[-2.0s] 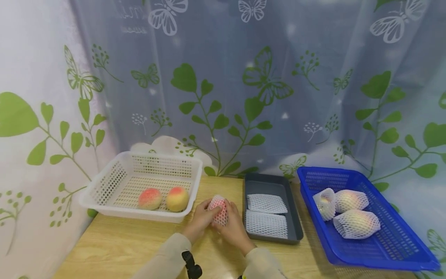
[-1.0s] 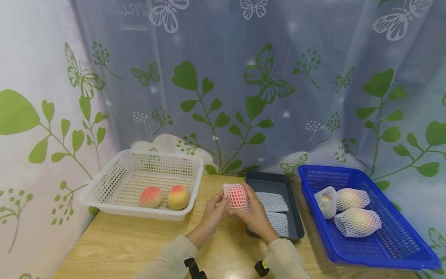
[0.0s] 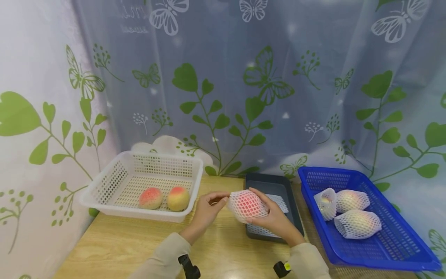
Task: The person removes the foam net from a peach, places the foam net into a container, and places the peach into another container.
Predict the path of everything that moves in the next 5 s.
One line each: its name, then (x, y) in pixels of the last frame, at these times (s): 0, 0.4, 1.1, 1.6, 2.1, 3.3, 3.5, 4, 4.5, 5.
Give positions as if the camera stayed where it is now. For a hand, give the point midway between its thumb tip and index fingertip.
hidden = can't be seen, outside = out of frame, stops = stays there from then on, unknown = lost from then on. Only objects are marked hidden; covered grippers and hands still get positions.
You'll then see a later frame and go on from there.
red peach: (249, 205) (248, 208) (240, 208) (235, 206) (229, 204) (178, 162) (177, 159) (179, 161) (184, 177) (186, 182)
white foam net: (248, 205) (249, 208) (246, 209) (243, 207) (245, 204) (267, 214) stops
left hand: (228, 194) (233, 200) (237, 204) (233, 202) (229, 198) (182, 159) (181, 157) (182, 159) (184, 171) (185, 177)
right hand: (247, 199) (248, 200) (248, 200) (252, 199) (257, 196) (275, 209) stops

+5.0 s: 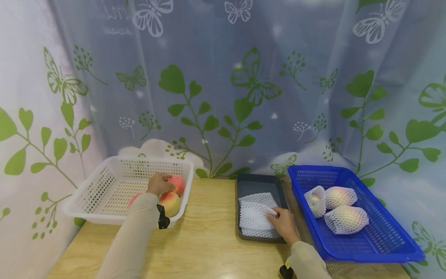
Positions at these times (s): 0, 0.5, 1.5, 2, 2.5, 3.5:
left hand: (175, 180) (175, 181) (189, 170) (219, 176) (255, 191) (302, 220)
right hand: (266, 212) (266, 211) (270, 196) (285, 185) (307, 181) (334, 197)

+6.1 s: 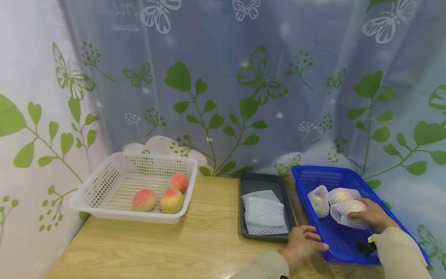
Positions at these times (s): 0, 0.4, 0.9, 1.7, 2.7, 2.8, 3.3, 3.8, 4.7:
yellow-pink peach: (352, 213) (350, 205) (341, 198) (293, 205) (253, 211) (249, 213) (234, 218) (223, 225) (221, 221)
white foam net: (350, 213) (349, 205) (338, 198) (290, 206) (250, 211) (246, 213) (232, 218) (221, 225) (220, 221)
left hand: (318, 233) (316, 231) (304, 217) (277, 198) (246, 199) (243, 200) (229, 206) (219, 213) (217, 210)
right hand: (346, 204) (346, 196) (333, 190) (288, 196) (250, 204) (247, 206) (237, 211) (226, 217) (225, 214)

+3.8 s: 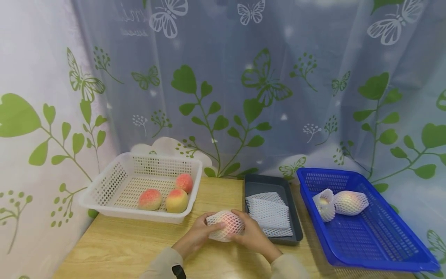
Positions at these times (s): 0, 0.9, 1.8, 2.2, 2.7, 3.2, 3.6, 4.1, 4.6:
yellow-pink peach: (226, 225) (225, 221) (223, 214) stops
white foam net: (225, 225) (224, 221) (222, 214) stops
left hand: (223, 214) (221, 211) (217, 203) (219, 202) (220, 201) (219, 195) (214, 190) (200, 188) (191, 192)
right hand: (230, 218) (229, 215) (227, 208) (228, 207) (231, 205) (240, 198) (246, 196) (254, 201) (260, 205)

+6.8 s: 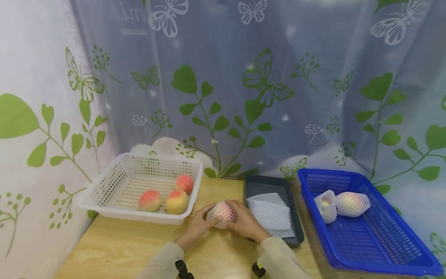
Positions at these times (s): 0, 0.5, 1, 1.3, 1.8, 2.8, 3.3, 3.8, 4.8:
yellow-pink peach: (223, 214) (223, 214) (225, 212) (230, 208) (242, 209) (247, 211) (239, 212) (234, 213) (201, 191)
white foam net: (222, 214) (222, 214) (224, 212) (228, 208) (240, 209) (246, 211) (241, 212) (238, 213) (261, 196)
left hand: (219, 206) (221, 206) (221, 204) (225, 201) (224, 196) (231, 205) (233, 208) (230, 209) (201, 186)
right hand: (226, 208) (225, 208) (226, 207) (229, 203) (240, 202) (245, 204) (243, 207) (247, 206) (270, 191)

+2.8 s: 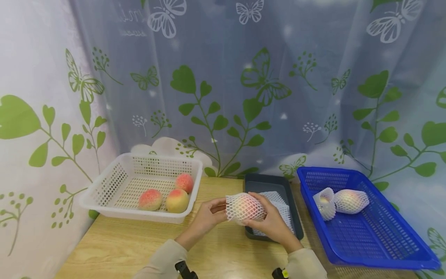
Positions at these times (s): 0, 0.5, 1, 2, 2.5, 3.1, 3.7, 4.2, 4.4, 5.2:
yellow-pink peach: (247, 208) (239, 210) (233, 211) (201, 189) (182, 175) (167, 164) (167, 177) (165, 187) stops
white foam net: (245, 208) (241, 210) (237, 211) (260, 194) (265, 203) (266, 207) (266, 208) (266, 207) stops
left hand: (230, 203) (233, 207) (230, 207) (201, 185) (182, 170) (169, 159) (169, 171) (167, 181) stops
right hand: (245, 202) (243, 205) (247, 204) (269, 189) (274, 200) (272, 203) (272, 204) (273, 204) (274, 203) (274, 199)

